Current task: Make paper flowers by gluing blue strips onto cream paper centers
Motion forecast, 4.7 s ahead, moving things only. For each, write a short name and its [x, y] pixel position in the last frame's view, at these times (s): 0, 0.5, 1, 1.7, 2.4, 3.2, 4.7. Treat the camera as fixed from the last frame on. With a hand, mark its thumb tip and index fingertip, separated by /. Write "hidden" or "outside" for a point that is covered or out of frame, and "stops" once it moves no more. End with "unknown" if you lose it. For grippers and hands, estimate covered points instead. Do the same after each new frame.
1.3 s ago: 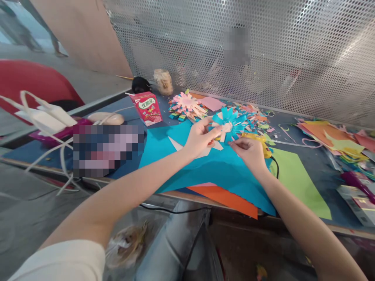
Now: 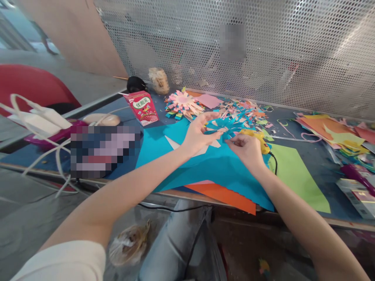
blue and cream paper flower: [227, 128] [227, 128] [233, 141] [237, 138] [229, 138] [227, 136] [224, 145]
left hand: [224, 134]/[220, 118] [221, 132]/[217, 117] [224, 167]/[229, 164] [211, 147]/[210, 126] [226, 141]/[223, 141] [227, 143]/[221, 141] [222, 129]/[223, 121]
right hand: [226, 140]/[229, 146] [225, 138]/[231, 143] [236, 135]/[231, 146] [235, 140]/[236, 139] [236, 146]/[235, 148] [235, 146]/[227, 145] [226, 145]/[236, 147]

